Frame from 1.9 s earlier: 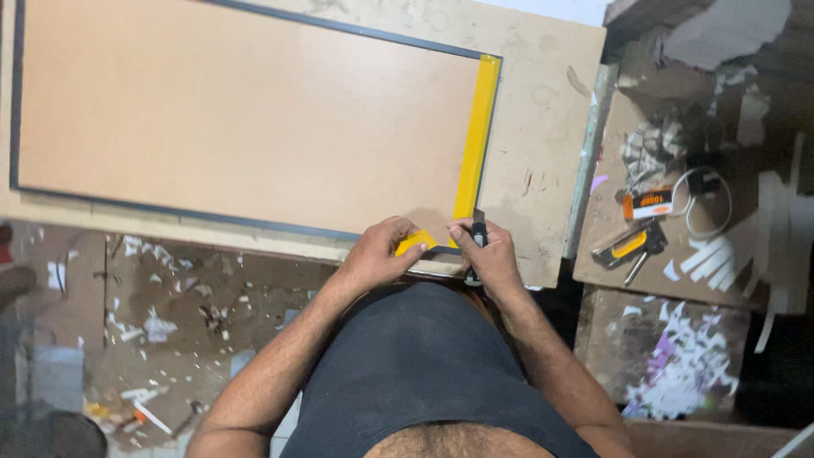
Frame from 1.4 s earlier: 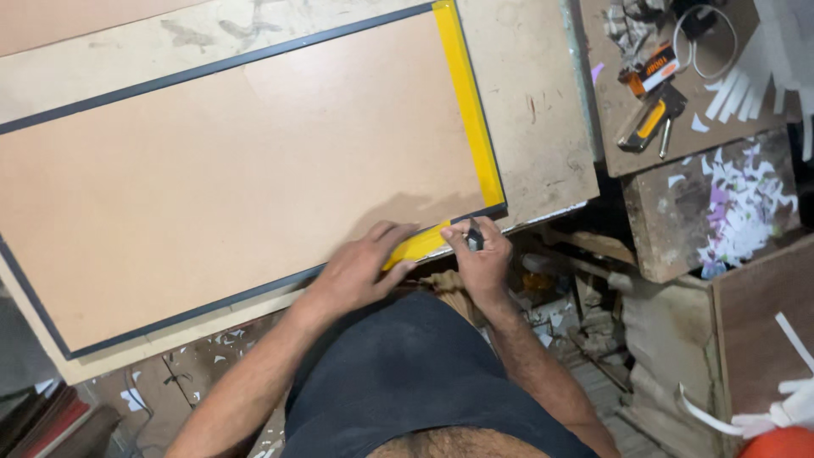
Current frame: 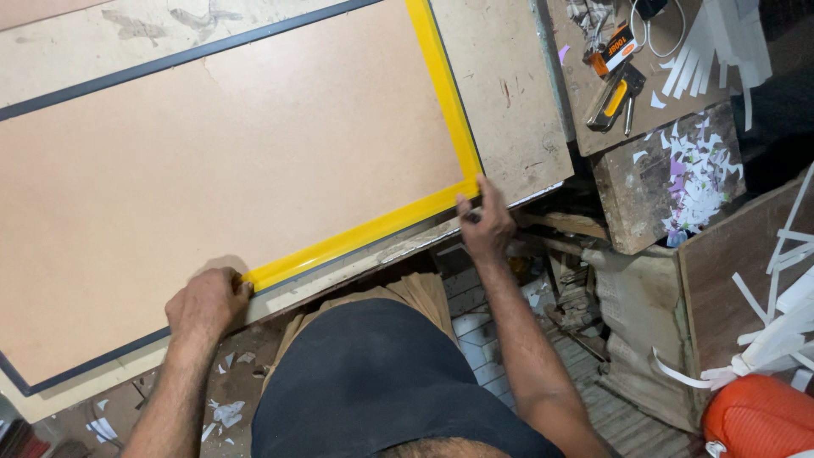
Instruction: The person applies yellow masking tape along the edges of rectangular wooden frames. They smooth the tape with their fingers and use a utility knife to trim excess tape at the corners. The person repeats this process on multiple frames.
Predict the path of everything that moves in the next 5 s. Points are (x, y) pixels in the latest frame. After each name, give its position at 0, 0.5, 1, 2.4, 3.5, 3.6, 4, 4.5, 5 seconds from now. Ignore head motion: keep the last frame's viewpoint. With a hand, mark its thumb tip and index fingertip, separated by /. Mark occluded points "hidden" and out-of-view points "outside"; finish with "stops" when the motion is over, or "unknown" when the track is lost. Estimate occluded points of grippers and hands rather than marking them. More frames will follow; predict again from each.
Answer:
roll of yellow tape: (242, 285) (238, 284) (226, 293) outside (2, 387) (10, 388) (14, 388) (2, 391) outside
black utility knife: (473, 216) (464, 231) (415, 239) (406, 248) (107, 355) (104, 350) (115, 363) (108, 313) (126, 249)
left hand: (250, 286)/(236, 284) (248, 289)/(235, 282) (236, 297)/(229, 291) (16, 391)/(13, 384) (10, 388)/(11, 390) (5, 381)/(6, 395) (12, 378)/(18, 381) (5, 386)/(13, 380) outside/(17, 311)
right hand: (461, 197)/(482, 176) (461, 229)/(493, 180) (402, 248)/(431, 207) (379, 262)/(396, 222) (9, 411)/(43, 397) (9, 403)/(57, 397) (22, 418)/(70, 417) (10, 378)/(59, 354) (37, 287)/(68, 264)

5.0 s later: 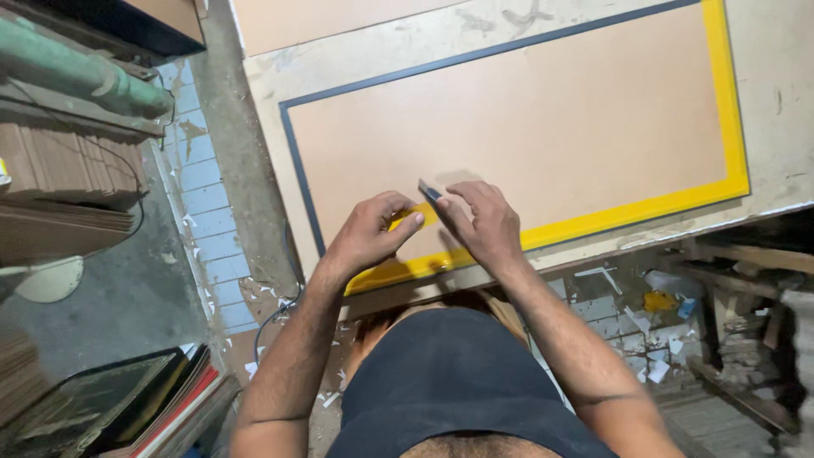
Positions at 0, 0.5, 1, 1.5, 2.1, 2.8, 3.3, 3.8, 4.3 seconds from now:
roll of yellow tape: (402, 224) (558, 127) (410, 99) (426, 87) (410, 98) (412, 95) (427, 79) (279, 119) (260, 115)
black utility knife: (435, 197) (449, 218) stops
left hand: (417, 220)/(412, 220) (572, 137)/(569, 106) (431, 93)/(413, 97) (437, 72)/(421, 82) (431, 72)/(416, 82) (432, 74)/(417, 83) (427, 71)/(418, 75) (305, 116)/(304, 106) (277, 101)/(273, 116)
right hand: (441, 202)/(450, 191) (577, 112)/(582, 115) (724, 24)/(733, 23) outside (712, 2)/(720, 5) (573, 67)/(620, 21) (589, 51)/(647, 10) (617, 28)/(644, 7) (605, 20)/(642, 6)

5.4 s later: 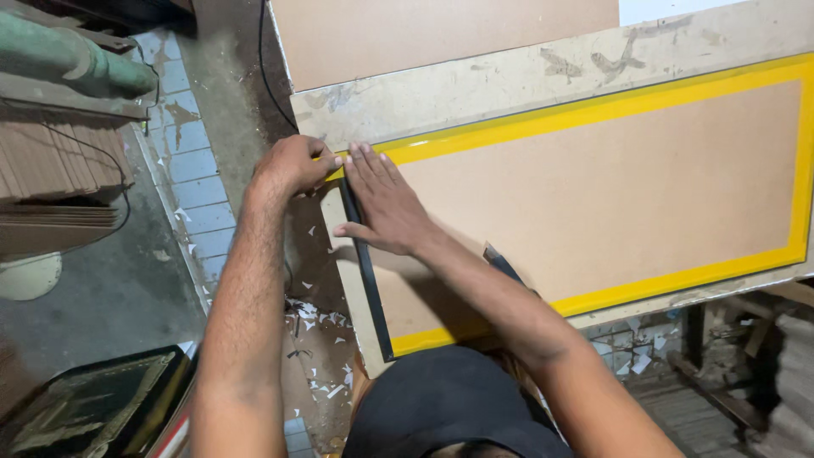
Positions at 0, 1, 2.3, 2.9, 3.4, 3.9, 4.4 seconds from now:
roll of yellow tape: (323, 172) (333, 166) (399, 375) (424, 397) (413, 374) (411, 370) (411, 358)
black utility knife: (502, 265) (346, 173) (410, 408) stops
left hand: (341, 159)/(326, 172) (339, 155)/(333, 155) (402, 361)/(397, 357) (425, 380)/(416, 369) (413, 360)/(409, 351) (404, 354)/(407, 346) (404, 346)/(406, 341)
right hand: (331, 232)/(354, 150) (342, 182)/(361, 179) (425, 356)/(412, 324) (385, 181)/(395, 174) (350, 156)/(356, 148) (348, 149)/(357, 144) (366, 203)/(364, 144)

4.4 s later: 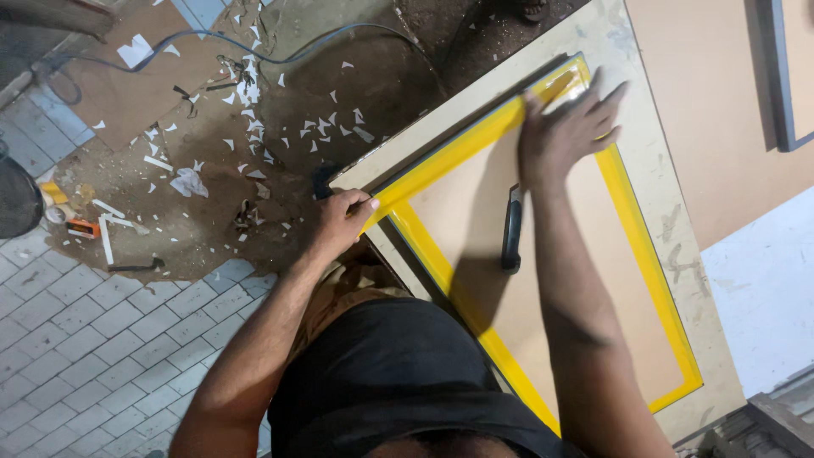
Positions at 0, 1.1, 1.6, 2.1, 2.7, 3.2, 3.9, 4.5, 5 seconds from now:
roll of yellow tape: (361, 216) (368, 211) (366, 209) (337, 194) (447, 250) (503, 297) (529, 300) (450, 86) (398, 46)
black utility knife: (511, 229) (349, 265) (348, 258) (390, 286) (618, 349) (727, 305) (751, 355) (790, 436) outside
black-edged rectangular frame with brown backing: hidden hidden hidden hidden hidden hidden hidden outside (687, 114)
left hand: (375, 203)/(373, 204) (376, 200)/(367, 207) (374, 198)/(367, 203) (347, 184)/(339, 181) (430, 302)/(454, 279) (481, 333)/(513, 328) (521, 341)/(547, 303) (470, 54)/(438, 40) outside
right hand: (522, 100)/(604, 74) (384, 231)/(403, 221) (381, 229)/(399, 218) (395, 250)/(413, 236) (557, 298)/(580, 291) (647, 250)/(648, 246) (644, 274)/(678, 267) (708, 323)/(695, 307) (770, 333)/(750, 308)

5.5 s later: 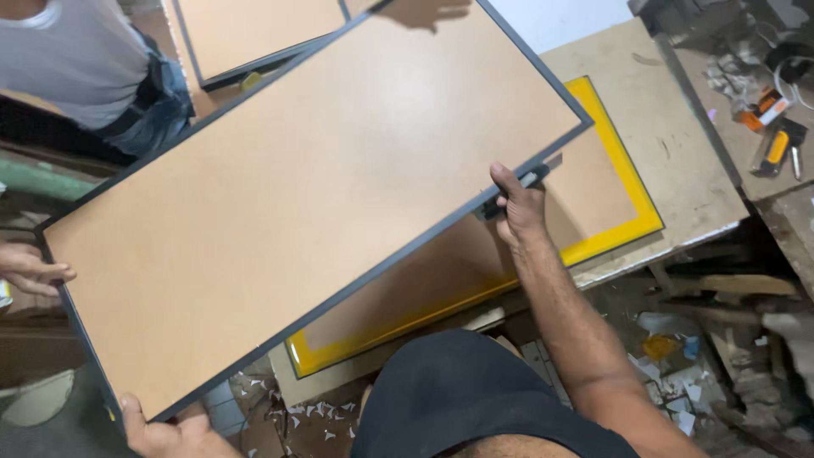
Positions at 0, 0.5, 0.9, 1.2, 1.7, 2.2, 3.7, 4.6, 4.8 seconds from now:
roll of yellow tape: (112, 412) (246, 356) (229, 429) (271, 377) (282, 380) (299, 314) (460, 186) (385, 163) (390, 160)
black utility knife: (521, 186) (614, 269) (671, 254) (651, 232) (663, 229) (598, 262) (505, 237) stops
black-edged rectangular frame with brown backing: (318, 204) (447, 221) (446, 221) (445, 211) stops
left hand: (130, 395)/(134, 369) (259, 345)/(257, 343) (281, 392)/(214, 417) (319, 375)/(271, 360) (310, 381)/(283, 369) (325, 303)/(294, 299) (471, 180)/(465, 176) (398, 157)/(384, 162) (402, 153)/(388, 158)
right hand: (496, 170)/(507, 171) (609, 244)/(613, 243) (657, 255)/(684, 237) (654, 244)/(657, 226) (658, 234)/(666, 224) (583, 269)/(597, 241) (485, 190)/(491, 170) (587, 80)/(593, 81) (586, 70)/(590, 73)

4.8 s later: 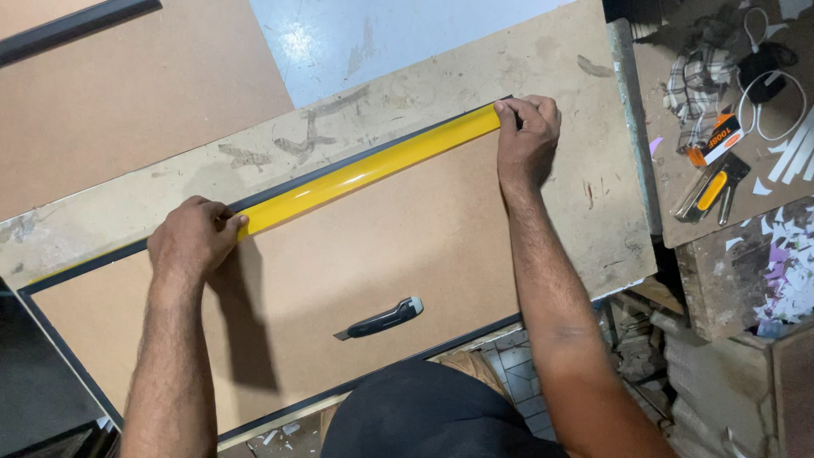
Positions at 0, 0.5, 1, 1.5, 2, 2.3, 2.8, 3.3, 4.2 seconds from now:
roll of yellow tape: (229, 228) (235, 219) (238, 219) (246, 214) (129, 279) outside outside (7, 311) (13, 307)
left hand: (244, 220)/(228, 219) (245, 215)/(231, 214) (247, 214)/(235, 213) (238, 211)/(233, 204) (135, 291)/(145, 249) outside/(12, 320) (6, 302)/(21, 301) (18, 299)/(29, 297) (25, 296)/(34, 296)
right hand: (498, 107)/(505, 109) (497, 105)/(505, 105) (339, 231)/(363, 158) (384, 186)/(439, 128) (382, 172)/(419, 134) (379, 167)/(422, 135) (374, 165)/(423, 134) (242, 229)/(292, 185) (345, 342)/(360, 276)

